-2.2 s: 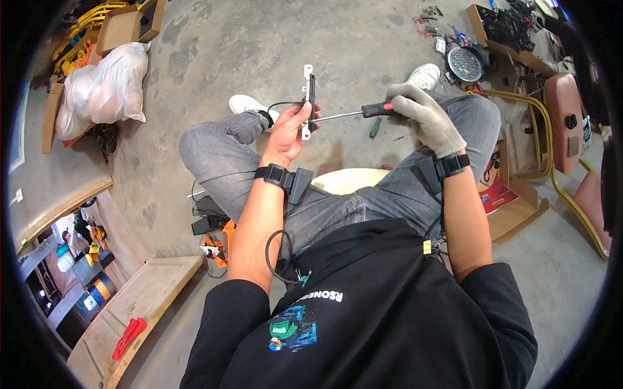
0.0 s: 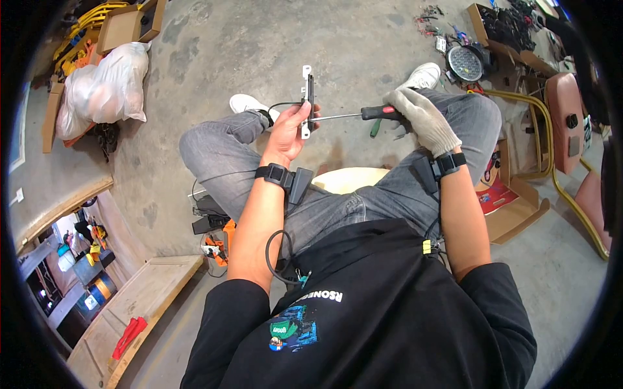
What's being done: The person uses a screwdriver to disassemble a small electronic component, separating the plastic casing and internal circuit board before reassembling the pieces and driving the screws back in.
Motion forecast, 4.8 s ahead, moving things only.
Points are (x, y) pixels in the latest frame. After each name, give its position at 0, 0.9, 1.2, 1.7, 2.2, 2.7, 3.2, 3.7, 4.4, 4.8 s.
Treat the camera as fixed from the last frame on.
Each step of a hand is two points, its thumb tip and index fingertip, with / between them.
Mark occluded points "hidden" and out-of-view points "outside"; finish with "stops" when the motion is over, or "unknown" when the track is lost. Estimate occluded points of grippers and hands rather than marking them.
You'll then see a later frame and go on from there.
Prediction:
black and red screwdriver: (367, 114) (368, 109) (367, 111) (367, 108) (366, 114) (367, 109) (366, 113) (375, 98) (378, 103) (386, 96)
white display module with cable: (307, 101) (307, 101) (307, 101) (307, 101) (306, 101) (306, 101) (306, 101) (306, 101) (346, 126) (359, 99)
dark oval plastic cover: (312, 101) (313, 101) (313, 101) (312, 101) (311, 101) (312, 101) (312, 101) (312, 101) (346, 134) (360, 108)
right hand: (392, 106)/(389, 103) (396, 97)/(387, 94) (396, 98)/(388, 96) (402, 88)/(390, 90) (394, 112)/(391, 108) (402, 91)/(390, 91) (394, 101)/(387, 101) (407, 88)/(395, 87) (372, 127)/(367, 111) (381, 114)/(385, 103)

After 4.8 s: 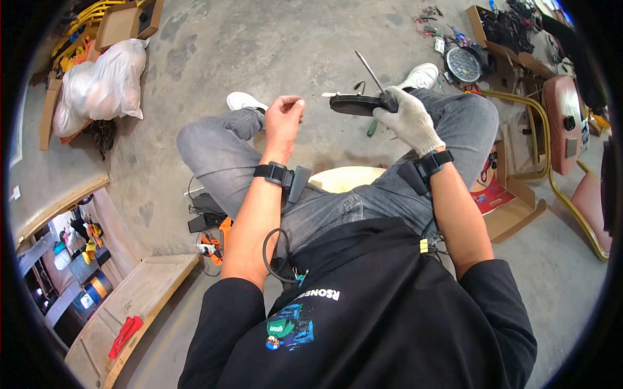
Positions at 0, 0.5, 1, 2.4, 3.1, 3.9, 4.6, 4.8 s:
black and red screwdriver: (384, 94) (368, 98) (360, 101) (343, 110) (406, 80) (403, 79) (379, 92) (375, 94)
white display module with cable: (357, 97) (345, 96) (339, 96) (328, 103) (374, 74) (371, 73) (331, 95) (329, 96)
dark oval plastic cover: (357, 106) (346, 102) (340, 102) (328, 108) (372, 77) (369, 77) (336, 87) (335, 90)
left hand: (302, 100)/(301, 100) (325, 99)/(322, 95) (321, 94)/(318, 95) (311, 98)/(309, 103) (315, 108)/(313, 109) (314, 105)/(314, 102) (331, 99)/(336, 83) (326, 95)/(332, 80)
right hand: (379, 113)/(383, 101) (367, 109)/(369, 94) (362, 112)/(360, 96) (352, 118)/(352, 105) (387, 89)/(390, 89) (384, 88)/(386, 88) (363, 99)/(353, 93) (364, 99)/(351, 96)

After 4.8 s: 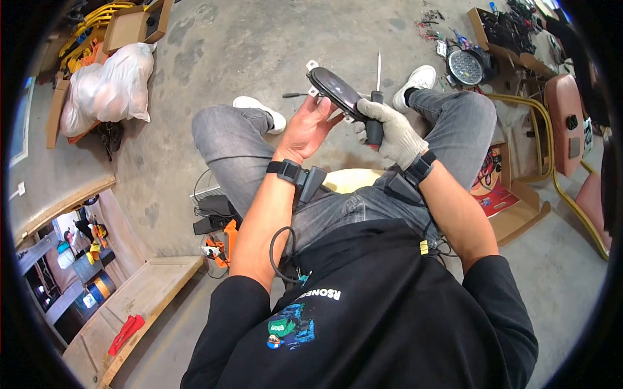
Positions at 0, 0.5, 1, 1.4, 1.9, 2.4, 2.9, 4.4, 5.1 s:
black and red screwdriver: (377, 96) (362, 98) (353, 104) (361, 102) (366, 104) (372, 87) (362, 104) (373, 90) (376, 92)
white display module with cable: (332, 98) (332, 102) (333, 109) (330, 111) (327, 106) (323, 99) (335, 109) (342, 119) (345, 126)
dark oval plastic cover: (338, 92) (339, 103) (342, 109) (349, 110) (349, 111) (362, 109) (348, 113) (344, 123) (348, 128)
left hand: (328, 97)/(335, 83) (331, 101)/(342, 99) (324, 94)/(340, 98) (306, 90)/(334, 92) (336, 114)/(335, 101) (332, 112)/(330, 96) (343, 121)/(343, 104) (349, 124)/(358, 119) (354, 123)/(352, 107)
right hand: (365, 101)/(353, 98) (346, 118)/(353, 110) (342, 126)/(348, 117) (351, 120)/(348, 116) (357, 122)/(353, 118) (366, 115)/(371, 110) (350, 119)/(354, 119) (362, 102)/(356, 100) (362, 106)/(364, 108)

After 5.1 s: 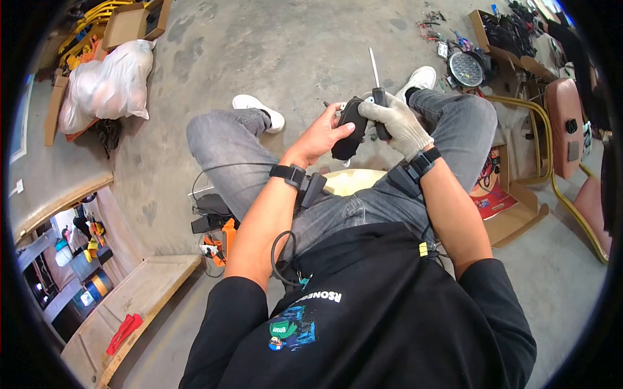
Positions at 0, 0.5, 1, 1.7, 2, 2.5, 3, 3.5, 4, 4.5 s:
black and red screwdriver: (379, 93) (375, 93) (370, 107) (390, 120) (387, 119) (388, 118) (369, 97) (370, 119) stops
white display module with cable: (347, 127) (336, 127) (302, 111) (308, 112) (307, 111) (307, 112) (304, 115) (301, 114) (303, 116) (307, 117)
dark oval plastic cover: (349, 129) (335, 127) (300, 112) (306, 113) (305, 112) (306, 112) (303, 114) (299, 113) (301, 115) (305, 116)
left hand: (355, 124)/(354, 107) (338, 118)/(341, 107) (304, 115)/(308, 100) (312, 110)/(314, 110) (308, 108)/(311, 109) (310, 111)/(312, 110) (311, 111)/(314, 108) (307, 111)/(311, 100) (309, 116)/(315, 106) (312, 117)/(317, 110)
right hand: (364, 107)/(366, 109) (363, 103)/(364, 107) (370, 113)/(373, 120) (386, 122)/(393, 133) (384, 122)/(390, 130) (385, 120)/(390, 131) (374, 102)/(375, 108) (392, 136)/(381, 119) (392, 122)/(383, 115) (392, 116)/(383, 112)

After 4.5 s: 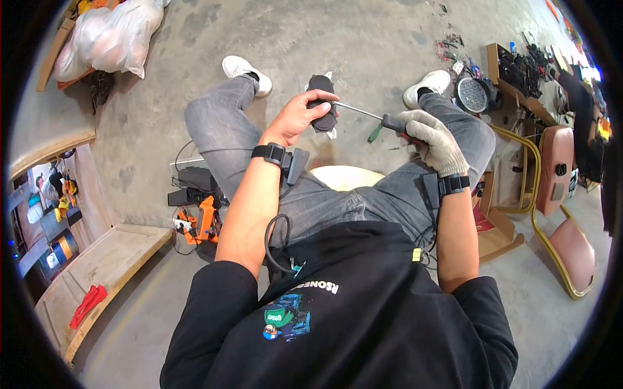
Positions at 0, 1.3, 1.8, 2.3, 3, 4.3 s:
black and red screwdriver: (387, 121) (385, 119) (385, 114) (395, 102) stops
left hand: (330, 106)/(336, 101) (324, 97)/(326, 100) (327, 102)/(328, 105) (324, 97)/(324, 86) (312, 91)/(326, 82) (329, 97)/(336, 91)
right hand: (411, 124)/(401, 118) (407, 124)/(398, 118) (411, 119)/(406, 107) (420, 111)/(416, 100) (427, 110)/(422, 96) (420, 110)/(416, 99)

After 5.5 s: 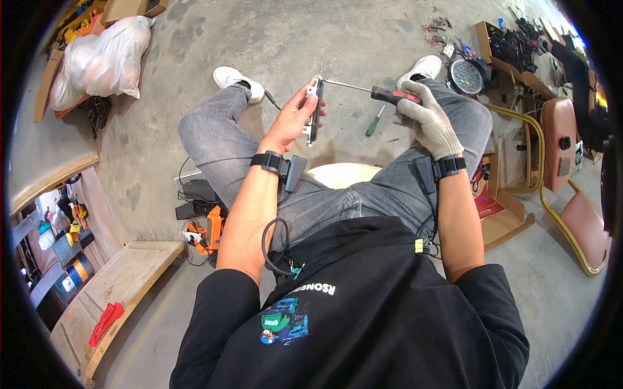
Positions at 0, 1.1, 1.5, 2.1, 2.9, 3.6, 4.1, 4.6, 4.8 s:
black and red screwdriver: (377, 93) (376, 96) (376, 98) (376, 97) (375, 97) (375, 99) (361, 115) (358, 125) (357, 126)
white display module with cable: (311, 111) (312, 111) (312, 111) (311, 111) (310, 112) (303, 110) (300, 104) (304, 109) (306, 108)
dark oval plastic cover: (317, 111) (316, 111) (318, 111) (317, 111) (316, 112) (309, 109) (300, 102) (303, 107) (306, 106)
left hand: (317, 96)/(317, 80) (321, 108)/(317, 80) (321, 109)/(319, 81) (320, 109)/(317, 81) (319, 110)/(318, 82) (313, 104)/(309, 85) (302, 100)/(306, 88) (308, 105)/(311, 99) (308, 108)/(311, 102)
right hand: (406, 93)/(400, 87) (402, 101)/(398, 95) (402, 101)/(397, 103) (403, 94)/(397, 93) (402, 100)/(396, 98) (397, 100)/(390, 97) (363, 113)/(369, 113) (357, 125)/(366, 127) (357, 125)/(366, 128)

